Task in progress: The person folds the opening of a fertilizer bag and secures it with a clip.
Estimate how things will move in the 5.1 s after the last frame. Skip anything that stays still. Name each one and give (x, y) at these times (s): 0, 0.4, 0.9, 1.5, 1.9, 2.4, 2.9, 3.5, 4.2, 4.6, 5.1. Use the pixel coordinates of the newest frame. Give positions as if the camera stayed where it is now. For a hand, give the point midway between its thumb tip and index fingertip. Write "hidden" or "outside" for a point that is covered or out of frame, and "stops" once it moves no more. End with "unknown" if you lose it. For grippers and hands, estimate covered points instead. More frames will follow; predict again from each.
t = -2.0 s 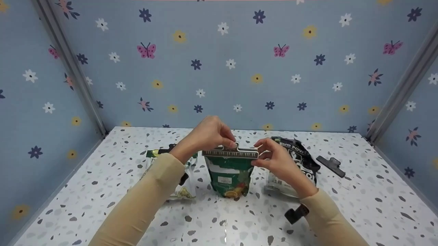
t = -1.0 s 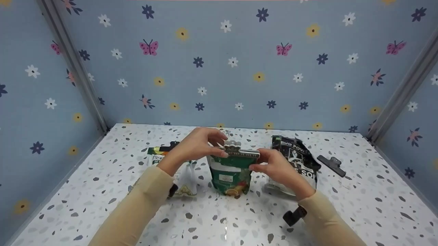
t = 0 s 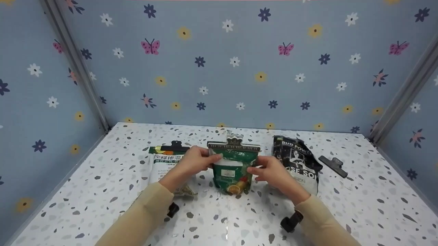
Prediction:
green fertilizer bag: (233, 172) (234, 164) (233, 162) (230, 168) (231, 168) (228, 161) stops
metal crown-shaped clip: (234, 146) (235, 137) (233, 137) (229, 149) stops
left hand: (216, 156) (215, 149) (214, 147) (211, 152) (213, 155) (243, 151) (269, 151) (274, 149) (272, 142) (273, 135) (274, 135)
right hand: (241, 165) (243, 158) (243, 156) (240, 162) (245, 161) (275, 152) (309, 153) (312, 158) (312, 154) (318, 152) (323, 158)

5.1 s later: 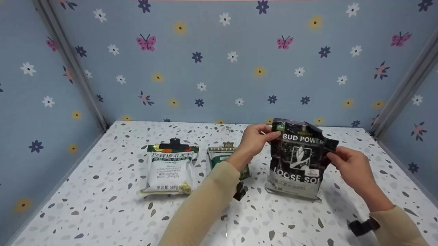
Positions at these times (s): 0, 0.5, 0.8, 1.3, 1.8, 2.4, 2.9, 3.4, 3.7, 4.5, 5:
left hand: (273, 131) (277, 134) (279, 133) (277, 135) (292, 129) (302, 128) (303, 130) (306, 133) stops
right hand: (324, 154) (322, 153) (323, 152) (311, 129) (302, 128) (304, 131) (309, 144) (313, 149) (316, 155) (333, 147) (335, 157)

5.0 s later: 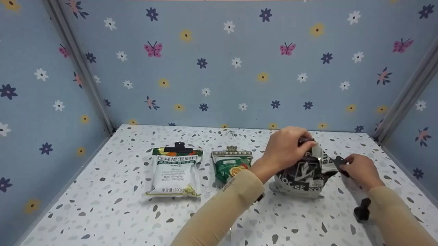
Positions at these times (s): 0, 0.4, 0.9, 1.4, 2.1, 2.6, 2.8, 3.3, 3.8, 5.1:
black bag clip: (341, 165) (341, 165) (340, 165) (334, 157) (338, 159) (327, 159) (324, 159) (323, 156) (323, 154) (321, 150)
left hand: (309, 140) (308, 140) (308, 140) (309, 139) (308, 140) (310, 140) (309, 140) (306, 139) (292, 133) (273, 158)
right hand: (338, 162) (335, 158) (333, 159) (330, 153) (341, 157) (328, 155) (325, 154) (322, 156) (321, 166) (319, 166)

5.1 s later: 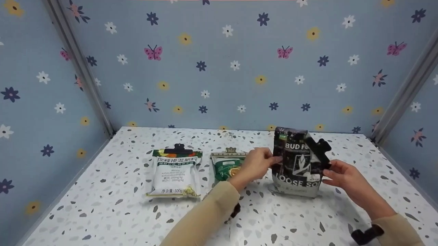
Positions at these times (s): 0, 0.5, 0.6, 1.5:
black bag clip: (318, 150) (312, 146) (311, 145) (298, 151)
right hand: (317, 167) (314, 161) (313, 160) (307, 164)

